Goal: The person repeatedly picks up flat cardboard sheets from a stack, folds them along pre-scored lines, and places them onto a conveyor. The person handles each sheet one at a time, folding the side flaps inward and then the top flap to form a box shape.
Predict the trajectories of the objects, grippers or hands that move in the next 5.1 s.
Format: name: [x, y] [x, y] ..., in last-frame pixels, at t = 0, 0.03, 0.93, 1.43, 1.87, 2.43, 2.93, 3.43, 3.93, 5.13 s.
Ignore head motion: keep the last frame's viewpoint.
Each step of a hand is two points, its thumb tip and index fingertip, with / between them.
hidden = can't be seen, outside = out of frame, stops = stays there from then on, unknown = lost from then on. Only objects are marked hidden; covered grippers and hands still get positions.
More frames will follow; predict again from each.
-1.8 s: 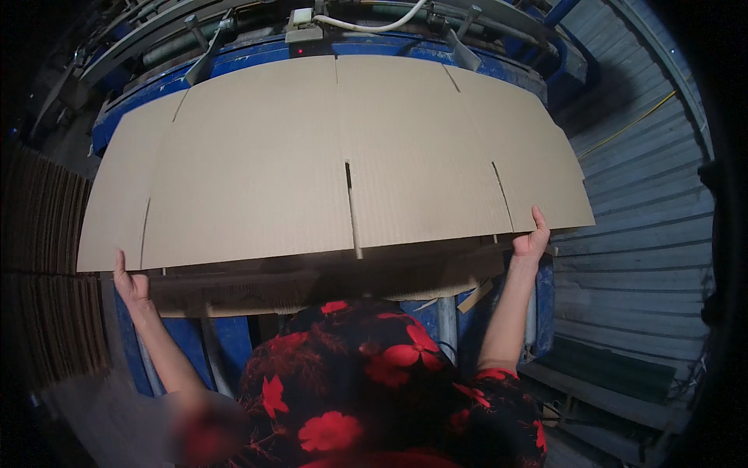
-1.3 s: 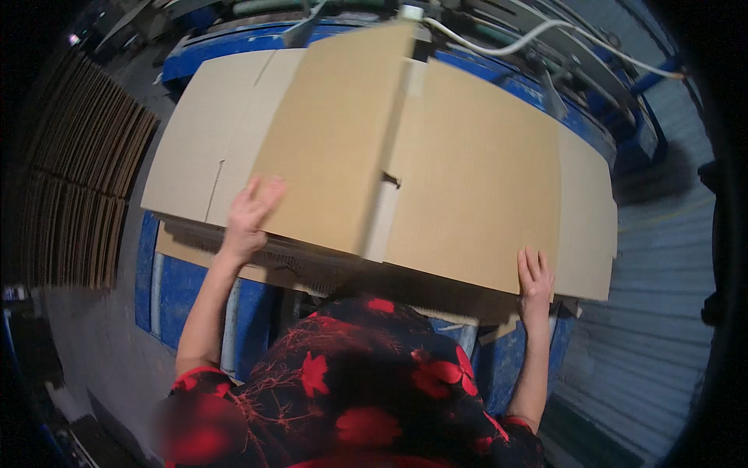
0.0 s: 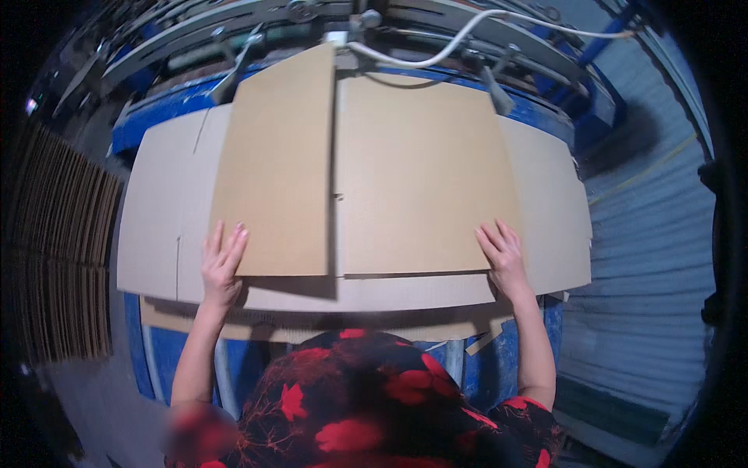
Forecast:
flat scored cardboard sheet: [356, 175] [359, 172] [314, 34] [314, 34] hidden hidden hidden hidden hidden hidden
flat scored cardboard sheet: [175, 211] [175, 211] [175, 211] [322, 203] [338, 201] [347, 211] [330, 199] [359, 167] [366, 136] [325, 38]
flat scored cardboard sheet: hidden hidden hidden hidden hidden hidden [159, 221] [159, 221] [159, 221] [281, 226]
left hand: [238, 259]/[246, 231] [236, 254]/[246, 226] [221, 179]/[214, 154] [146, 278]/[143, 279] [104, 269]/[96, 261] [182, 288]/[179, 276] [236, 275]/[248, 254] [230, 252]/[243, 231] [237, 208]/[249, 181] [137, 283]/[133, 283]
right hand: [496, 255]/[484, 234] [495, 250]/[482, 229] [525, 167]/[526, 142] [552, 267]/[552, 270] [565, 266]/[572, 264] [512, 297]/[520, 277] [487, 268]/[479, 243] [492, 240]/[482, 216] [488, 209]/[476, 186] [582, 269]/[577, 269]

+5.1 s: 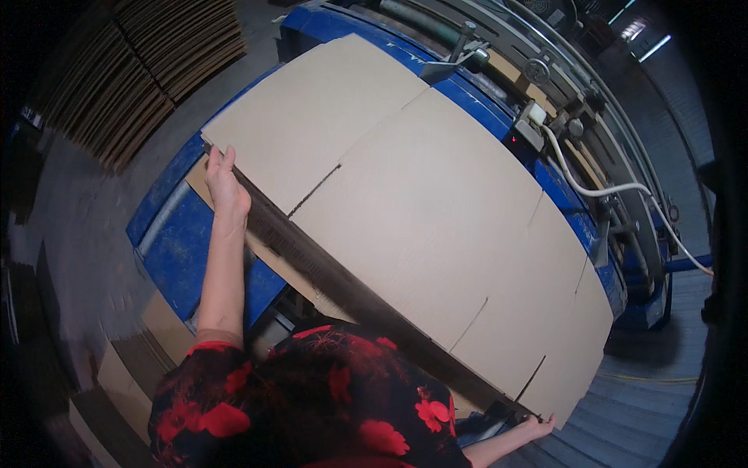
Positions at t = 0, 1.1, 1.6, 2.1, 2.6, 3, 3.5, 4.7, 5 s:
flat scored cardboard sheet: [427, 222] [479, 241] [481, 243] [479, 236] [478, 235] [500, 209] [536, 137] hidden hidden
flat scored cardboard sheet: hidden [308, 111] [308, 111] [308, 111] [308, 111] [308, 111] [308, 111] [461, 249] [460, 254]
left hand: [232, 145]/[221, 141] [352, 229]/[386, 225] [356, 222]/[381, 220] [354, 235]/[386, 233] [361, 230]/[386, 225] [390, 184]/[414, 182] [452, 136]/[468, 119] [247, 136]/[260, 134] [275, 192]/[282, 177]
right hand: [555, 413]/[550, 411] [520, 377]/[526, 358] [517, 376]/[522, 354] [519, 376]/[523, 358] [521, 373]/[525, 356] [542, 336]/[544, 313] [578, 275]/[584, 252] [540, 401]/[548, 398] [520, 406]/[530, 396]

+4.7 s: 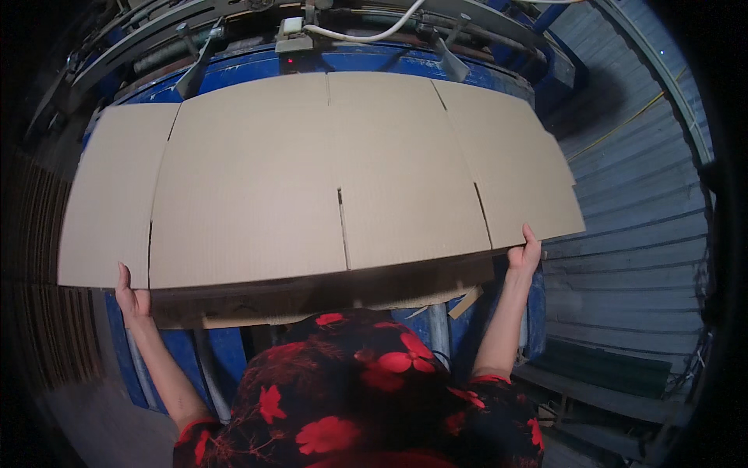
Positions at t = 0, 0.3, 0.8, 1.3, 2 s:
flat scored cardboard sheet: [327, 178] [325, 183] [324, 164] [319, 102] [301, 26]
left hand: [118, 264]/[125, 252] [161, 280]/[158, 264] [223, 255]/[234, 229] [205, 176]/[214, 149] [135, 256]/[112, 261]
right hand: [526, 226]/[533, 216] [506, 247]/[507, 232] [459, 232]/[444, 217] [436, 156]/[414, 137] [522, 199]/[541, 194]

